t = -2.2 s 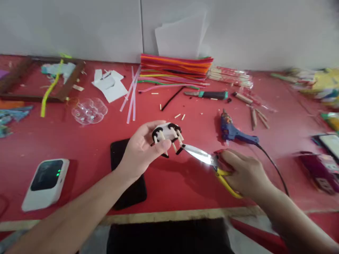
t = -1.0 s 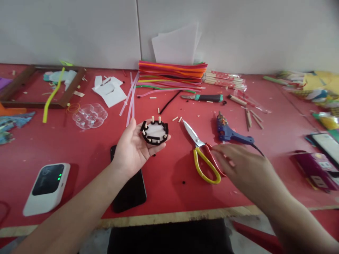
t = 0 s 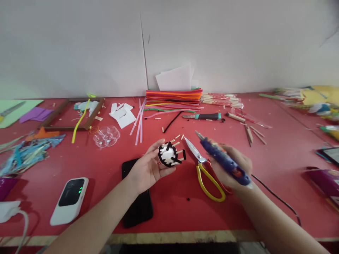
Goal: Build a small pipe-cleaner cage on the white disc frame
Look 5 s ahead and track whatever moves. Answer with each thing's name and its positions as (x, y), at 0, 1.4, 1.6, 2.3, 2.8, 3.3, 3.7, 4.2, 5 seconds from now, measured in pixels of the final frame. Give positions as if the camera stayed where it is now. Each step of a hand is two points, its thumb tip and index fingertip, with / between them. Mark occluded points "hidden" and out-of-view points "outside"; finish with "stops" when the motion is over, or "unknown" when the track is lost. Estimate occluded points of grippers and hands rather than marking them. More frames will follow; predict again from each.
white disc frame with wooden posts and black trim: (169, 155) (164, 163) (164, 163) (164, 164) (164, 162) (160, 159) stops
left hand: (160, 148)/(163, 142) (156, 149)/(168, 149) (156, 149)/(168, 148) (156, 150)/(168, 148) (156, 150)/(167, 146) (152, 147)/(163, 144) (151, 147)/(164, 143) (151, 147)/(163, 144) (150, 146)/(160, 138)

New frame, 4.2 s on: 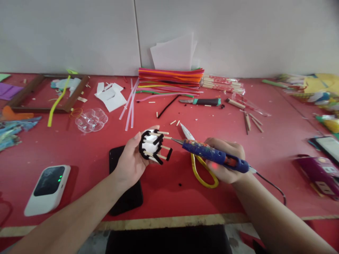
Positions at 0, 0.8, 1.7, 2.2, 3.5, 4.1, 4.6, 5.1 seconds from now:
white disc frame with wooden posts and black trim: (152, 145) (152, 144) (129, 127) (135, 131) (121, 121) (134, 128) (162, 149) (163, 148)
blue hot glue gun: (213, 155) (208, 154) (221, 137) stops
short black pipe-cleaner piece: hidden hidden hidden hidden (193, 139) (171, 147) (185, 136) (182, 138)
left hand: (142, 131)/(156, 129) (141, 130)/(153, 123) (115, 119)/(133, 115) (122, 120)/(139, 117) (114, 115)/(129, 106) (126, 117)/(141, 110) (154, 137)/(165, 134) (155, 138)/(163, 133)
right hand: (206, 159)/(208, 158) (203, 159)/(205, 155) (185, 141)/(180, 140) (158, 145)/(155, 147) (190, 138)/(193, 141) (175, 148)/(170, 148) (188, 139)/(183, 136) (182, 140)/(187, 138)

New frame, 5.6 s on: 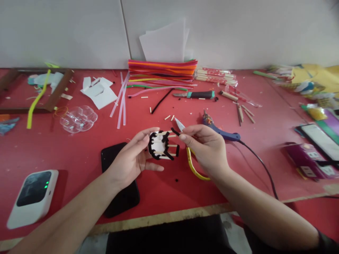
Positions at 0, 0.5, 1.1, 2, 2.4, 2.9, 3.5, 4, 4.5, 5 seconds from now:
white disc frame with wooden posts and black trim: (160, 145) (161, 145) (161, 145) (160, 147) (162, 150) (163, 150) (169, 153) (164, 147) stops
short black pipe-cleaner piece: (176, 133) (175, 133) (176, 133) (177, 146) (180, 151) (179, 151) (185, 143) (182, 143) (181, 136) (180, 138)
left hand: (153, 136)/(157, 130) (154, 137)/(159, 131) (154, 137)/(158, 131) (151, 138)/(160, 130) (154, 140)/(162, 133) (154, 141)/(164, 133) (160, 147)/(166, 135) (154, 140)/(161, 130) (156, 142)/(161, 132) (154, 141)/(160, 134)
right hand: (178, 134)/(182, 133) (176, 136)/(181, 134) (178, 136)/(177, 134) (174, 152)/(177, 143) (175, 155)/(174, 148) (176, 154)/(176, 151) (184, 148)/(182, 142) (180, 148)/(182, 142) (183, 143)/(183, 141) (181, 141)/(182, 138)

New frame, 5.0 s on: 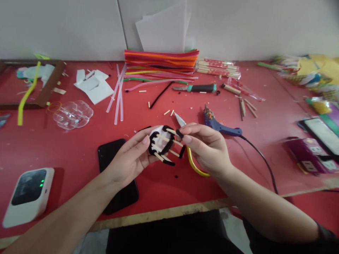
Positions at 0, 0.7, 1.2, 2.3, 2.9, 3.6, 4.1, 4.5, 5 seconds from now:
white disc frame with wooden posts and black trim: (163, 143) (157, 141) (149, 139) (148, 130) (149, 129) (152, 134) (152, 134) (152, 135) (152, 140)
scissors with yellow and red handles: (190, 147) (190, 147) (190, 147) (192, 144) (203, 155) (200, 157) (201, 157) (199, 157) (211, 153)
short black pipe-cleaner piece: (180, 134) (174, 129) (166, 130) (163, 119) (156, 111) (163, 117) (162, 117) (164, 118) (165, 127)
left hand: (153, 138)/(160, 129) (147, 129)/(156, 121) (138, 121)/(156, 129) (127, 116)/(155, 128) (124, 118)/(161, 135) (131, 116)/(163, 142) (131, 117)/(163, 141) (132, 117)/(163, 143) (136, 123)/(156, 129)
right hand: (181, 137)/(183, 134) (189, 126)/(185, 126) (229, 125)/(235, 126) (204, 157)/(205, 153) (200, 156)/(213, 150) (204, 159)/(218, 148) (208, 158)/(218, 145) (208, 154)/(218, 149) (207, 155)/(224, 153)

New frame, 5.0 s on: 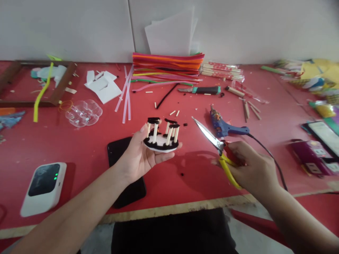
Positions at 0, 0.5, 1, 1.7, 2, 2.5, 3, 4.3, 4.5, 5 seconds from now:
white disc frame with wooden posts and black trim: (162, 138) (159, 136) (159, 140) (159, 142) (160, 142) (159, 142) (158, 141) (148, 139) stops
scissors with yellow and red handles: (222, 149) (222, 150) (218, 169) (216, 173) (216, 174) (213, 172) (213, 170) (236, 158) (218, 152) (218, 151)
short black pipe-cleaner piece: (174, 126) (179, 133) (178, 144) (177, 153) (177, 152) (176, 151) (173, 153) hidden hidden hidden
left hand: (148, 121)/(165, 128) (152, 123)/(165, 126) (151, 120)/(165, 130) (154, 127)/(166, 131) (158, 129)/(168, 131) (158, 129)/(169, 131) (153, 125)/(167, 130) (145, 123)/(166, 134) (144, 122)/(166, 134) (147, 125)/(168, 137)
right hand: (213, 154)/(229, 153) (211, 156)/(229, 156) (209, 179)/(223, 172) (205, 182)/(220, 172) (205, 185)/(222, 175) (203, 185)/(213, 173) (202, 177)/(220, 176) (221, 167)/(235, 167) (219, 161)/(224, 152) (177, 147)/(169, 147)

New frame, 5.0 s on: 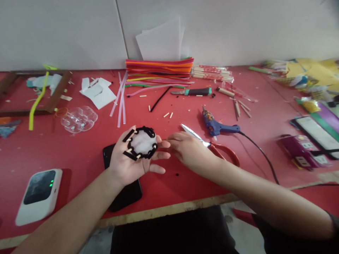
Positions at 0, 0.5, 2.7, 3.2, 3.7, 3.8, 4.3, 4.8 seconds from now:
white disc frame with wooden posts and black trim: (141, 143) (128, 135) (151, 137) (146, 145) (150, 146) stops
blue hot glue gun: (215, 125) (215, 125) (226, 111) (211, 135) (207, 144) (206, 143) (206, 144) hidden
left hand: (139, 128)/(160, 139) (120, 123)/(141, 125) (139, 126)/(156, 126) (137, 127)/(155, 133) (143, 128)/(157, 132) stops
right hand: (172, 148)/(165, 148) (191, 161)/(176, 163) (217, 122)/(215, 117) (196, 144)/(192, 144) (197, 151)/(198, 151) (197, 151)/(198, 152) (198, 151)/(201, 152) unknown

